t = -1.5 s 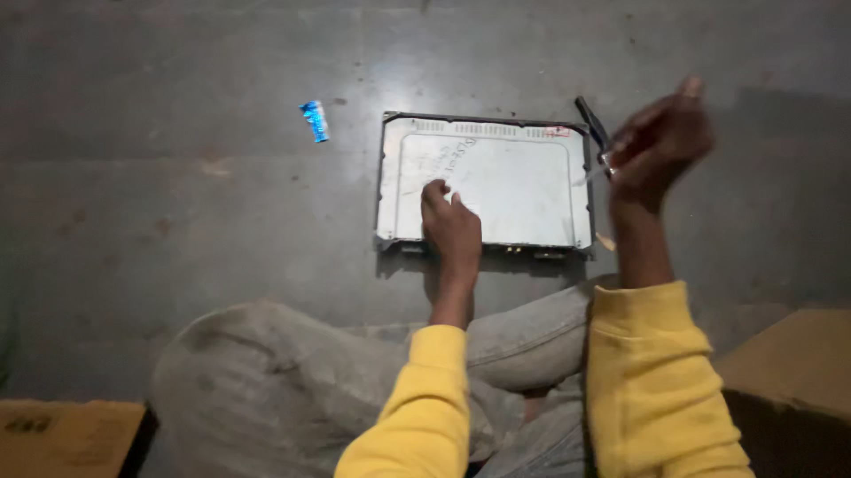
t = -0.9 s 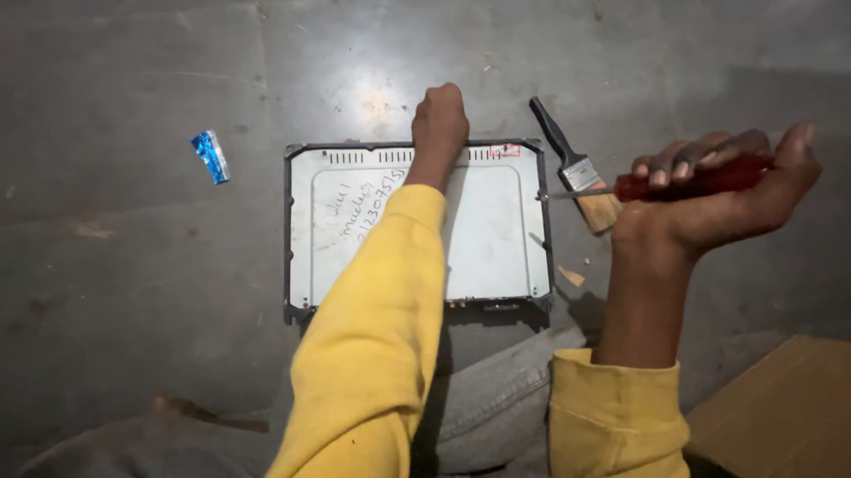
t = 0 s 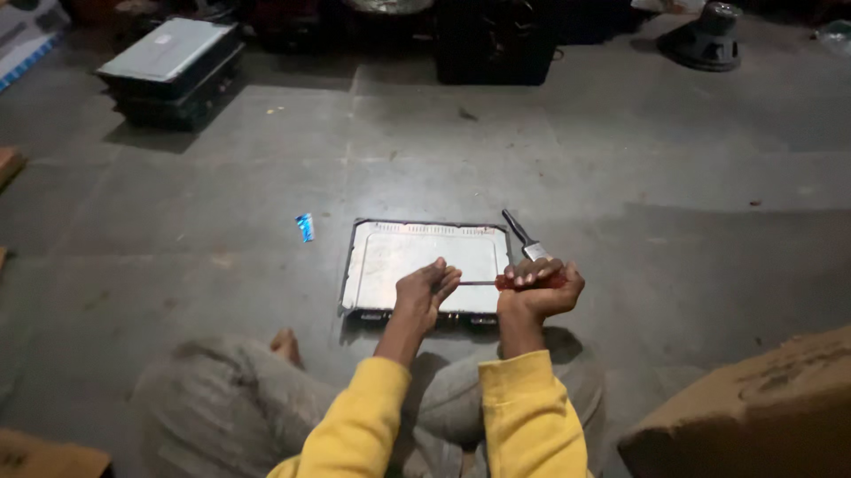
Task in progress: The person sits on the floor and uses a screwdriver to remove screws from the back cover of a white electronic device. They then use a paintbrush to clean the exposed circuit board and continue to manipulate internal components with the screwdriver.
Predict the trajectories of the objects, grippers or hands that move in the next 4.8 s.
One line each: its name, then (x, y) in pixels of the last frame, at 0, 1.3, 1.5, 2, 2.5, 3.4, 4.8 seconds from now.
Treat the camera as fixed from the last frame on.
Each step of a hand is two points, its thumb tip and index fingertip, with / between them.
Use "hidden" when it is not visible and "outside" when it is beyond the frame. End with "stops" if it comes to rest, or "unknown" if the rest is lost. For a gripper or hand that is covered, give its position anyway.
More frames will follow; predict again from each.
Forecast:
red-handled screwdriver: (512, 281) (536, 303) (532, 290) (522, 281) (515, 278) (501, 249) (515, 252)
left hand: (440, 262)/(444, 267) (501, 305)/(509, 304) (507, 315)/(512, 300) (509, 321)/(519, 307) (511, 323)/(520, 308) (497, 296)/(486, 294) (495, 295)/(497, 285)
right hand: (575, 264)/(546, 281) (609, 300)/(566, 304) (593, 279)/(557, 292) (573, 257)/(545, 282) (562, 251)/(538, 275) (509, 250)/(520, 210) (509, 249)/(533, 215)

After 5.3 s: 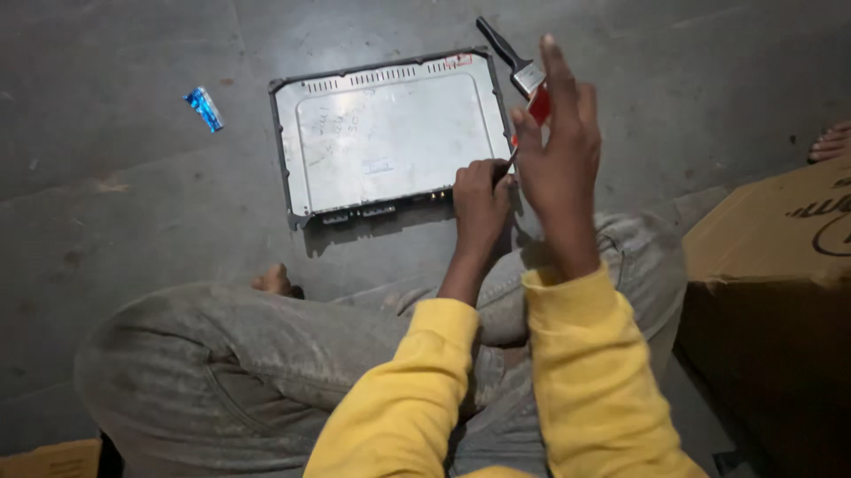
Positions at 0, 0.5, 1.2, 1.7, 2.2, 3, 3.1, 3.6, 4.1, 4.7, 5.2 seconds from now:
left hand: (507, 178)/(506, 165) (566, 104)/(559, 98) (571, 107)/(572, 108) (577, 101)/(569, 106) (568, 126)/(546, 100) (582, 134)/(593, 112) (580, 130)/(580, 100) (581, 129)/(586, 105) (577, 137)/(571, 112) (585, 174)/(582, 147) (552, 122)/(554, 107)
right hand: (514, 115)/(548, 44) (545, 99)/(554, 53) (542, 91)/(555, 52) (561, 93)/(557, 68) (540, 82)/(540, 52) (532, 91)/(547, 46) (537, 86)/(549, 45) (541, 82)/(551, 47) (510, 95)/(542, 62) (511, 102)/(536, 74) (507, 110)/(526, 76)

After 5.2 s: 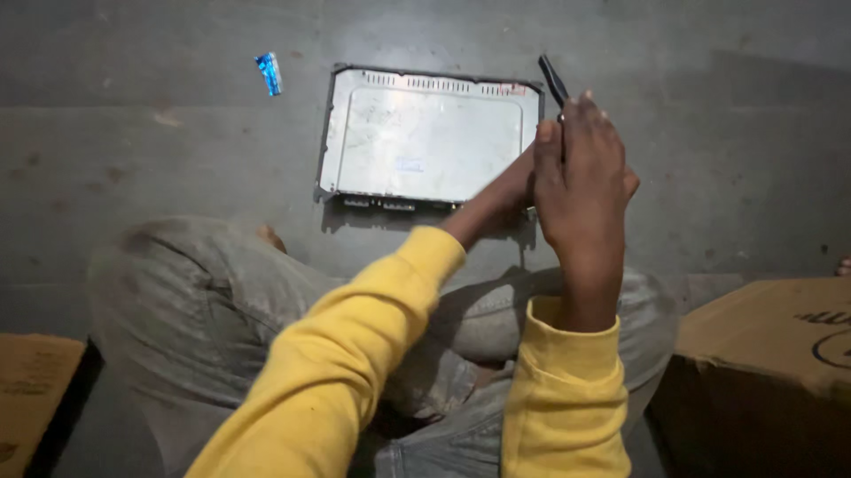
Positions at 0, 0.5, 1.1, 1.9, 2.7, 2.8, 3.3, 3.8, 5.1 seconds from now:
white amplifier with black handwriting: (429, 141) (429, 141) (429, 141) (438, 151) (404, 147) (372, 146) (236, 150) (223, 165) (176, 160)
red-handled screwdriver: hidden hidden (570, 131) (294, 53) (289, 53) (253, 47) (84, 102) (80, 161) (357, 135)
left hand: (585, 154)/(590, 141) (595, 161)/(585, 151) (597, 135)/(585, 135) (317, 63)/(296, 62) (286, 49)/(294, 72) (246, 39)/(262, 64) (84, 83)/(99, 101) (89, 174)/(110, 152) (401, 128)/(394, 112)
right hand: (544, 125)/(570, 101) (560, 117)/(570, 109) (619, 108)/(643, 87) (531, 191)/(552, 211) (498, 188)/(511, 206) (474, 187)/(488, 197) (343, 158)/(356, 159) (316, 152)/(332, 153) (354, 144)/(360, 132)

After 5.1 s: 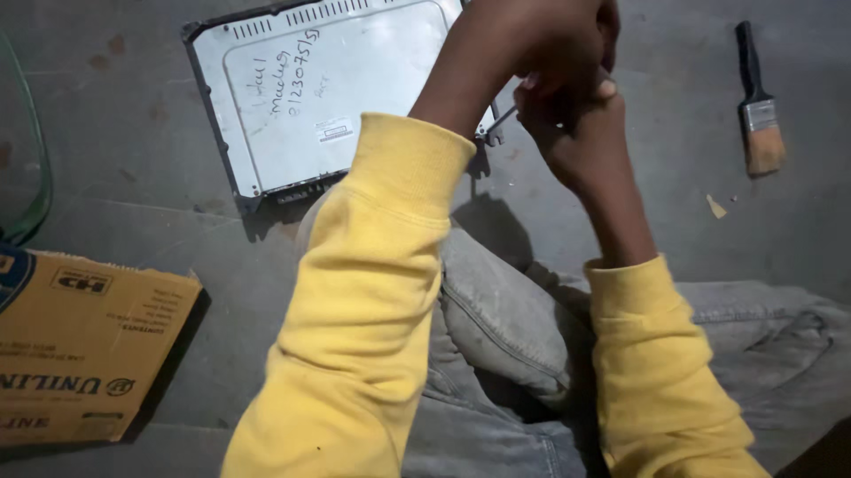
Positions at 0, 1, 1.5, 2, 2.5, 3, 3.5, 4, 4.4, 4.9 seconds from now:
white amplifier with black handwriting: (339, 93) (339, 93) (333, 103) outside outside outside outside outside outside outside
red-handled screwdriver: (532, 88) (603, 149) stops
black-handled paintbrush: (757, 104) (757, 104) (738, 65) (769, 49) (706, 19) outside outside outside outside outside
left hand: (611, 85)/(597, 58) (500, 149)/(512, 102) (473, 91)/(466, 80) (665, 46)/(672, 42) outside (469, 50)/outside (485, 3)/outside outside outside outside
right hand: (527, 101)/(539, 84) (728, 151)/(777, 141) (727, 86)/(783, 72) (749, 63)/(767, 61) (667, 42)/outside (637, 2)/outside outside outside outside outside

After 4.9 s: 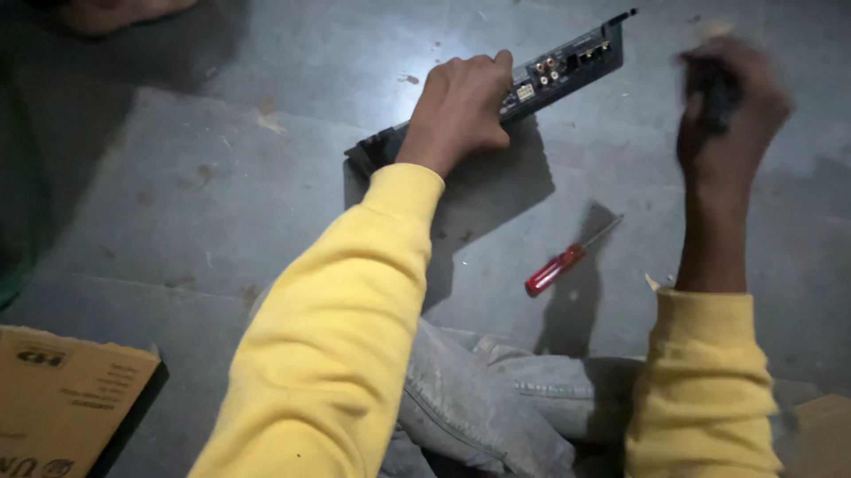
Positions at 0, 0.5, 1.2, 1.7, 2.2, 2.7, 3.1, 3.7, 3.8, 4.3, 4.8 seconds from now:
white amplifier with black handwriting: (495, 98) (490, 97) (459, 102) (463, 102) (458, 104) (476, 95) (479, 88) (466, 88) (456, 93) (485, 78) (519, 75)
black-handled paintbrush: (718, 86) (644, 109) (629, 66) (599, 81) (568, 97) (535, 113) (585, 123) (596, 32) (598, 31) (592, 154) (576, 137)
left hand: (493, 125)/(493, 83) (487, 124)/(505, 53) (372, 155)/(372, 109) (390, 146)/(388, 111) (394, 138)/(387, 110) (402, 143)/(391, 109) (394, 142)/(387, 101) (399, 156)/(385, 97) (400, 156)/(390, 97) (412, 153)/(414, 96) (414, 75)/(405, 41)
right hand: (684, 58)/(677, 50) (618, 78)/(606, 80) (628, 47)/(617, 54) (517, 31)/(509, 54) unknown

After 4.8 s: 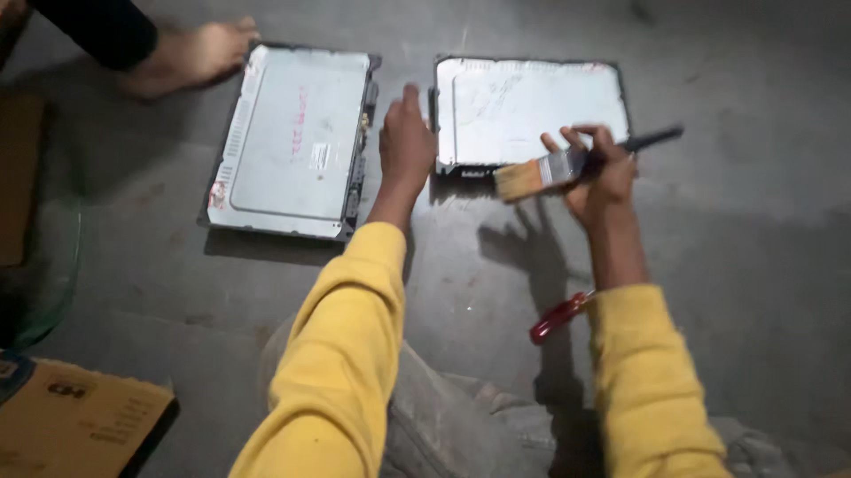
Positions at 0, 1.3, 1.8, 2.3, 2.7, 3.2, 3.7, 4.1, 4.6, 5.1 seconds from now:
white amplifier with black handwriting: (529, 114) (515, 86) (515, 86) (515, 86) (515, 86) hidden hidden hidden hidden hidden
white amplifier with pink handwriting: (293, 142) (310, 162) (319, 152) (360, 201) (387, 217) (477, 212) (539, 225) (539, 220) (526, 249) (523, 247)
red-handled screwdriver: (574, 307) (574, 307) (574, 307) (574, 307) (574, 307) (574, 307) (574, 307) (627, 303) (751, 165) (709, 160)
black-handled paintbrush: (582, 162) (612, 290) (596, 245) (611, 274) (633, 269) (720, 266) (774, 272) stops
left hand: (439, 119)/(432, 93) (384, 180)/(371, 150) (379, 173)/(372, 148) (419, 233)/(417, 219) (346, 187)/(310, 195) (476, 177)/(438, 141) (551, 200)/(532, 161) (553, 209)/(555, 161) (584, 237)/(602, 196) (584, 234)/(623, 199)
right hand: (604, 130)/(584, 132) (608, 287)/(610, 292) (584, 272)/(587, 266) (557, 270)/(566, 270) (570, 266)/(575, 264) (684, 284)/(703, 267) (618, 323)/(618, 300) (585, 323)/(576, 300) (773, 146)/(787, 133) (742, 158)/(739, 151)

